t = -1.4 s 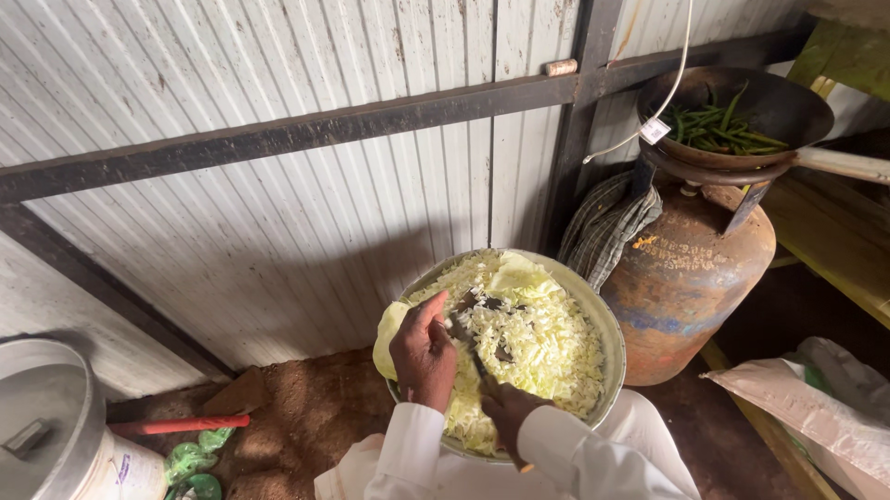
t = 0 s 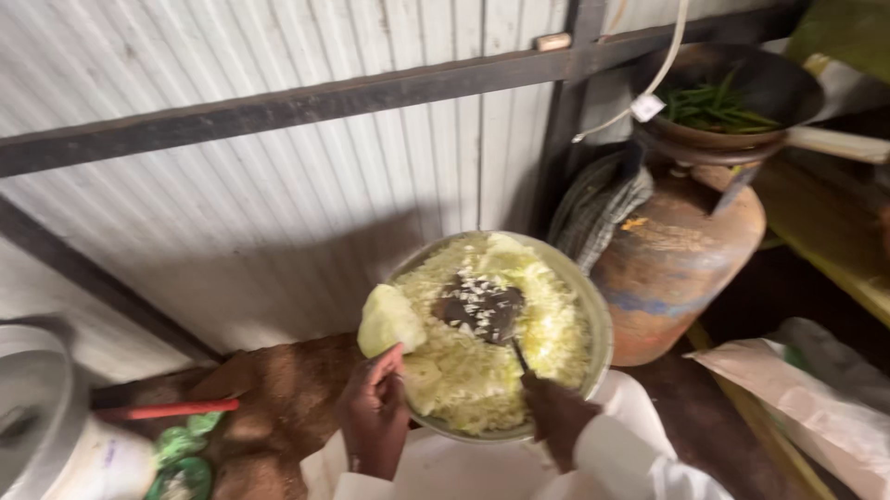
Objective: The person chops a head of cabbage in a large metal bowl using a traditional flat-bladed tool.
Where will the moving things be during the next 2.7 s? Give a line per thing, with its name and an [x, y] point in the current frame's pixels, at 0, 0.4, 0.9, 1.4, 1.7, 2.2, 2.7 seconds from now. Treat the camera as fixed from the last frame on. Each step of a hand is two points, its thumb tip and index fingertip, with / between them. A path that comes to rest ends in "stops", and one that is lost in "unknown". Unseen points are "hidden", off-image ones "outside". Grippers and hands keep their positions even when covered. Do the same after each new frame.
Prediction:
flat-bladed knife with wooden handle: [526, 368] [553, 352] [535, 358] [545, 374] [558, 364] [568, 376] [526, 371]
left hand: [404, 371]/[405, 348] [408, 365]/[408, 335] [489, 404]/[492, 351] [578, 451]/[521, 352] outside/[473, 389] [551, 461]/[404, 485] [341, 429]/[363, 447]
right hand: [536, 390]/[538, 398] [547, 372]/[548, 373] [535, 383]/[540, 389] [554, 400]/[560, 395] [553, 399]/[562, 403] [570, 415]/[571, 407] [530, 411]/[533, 399]

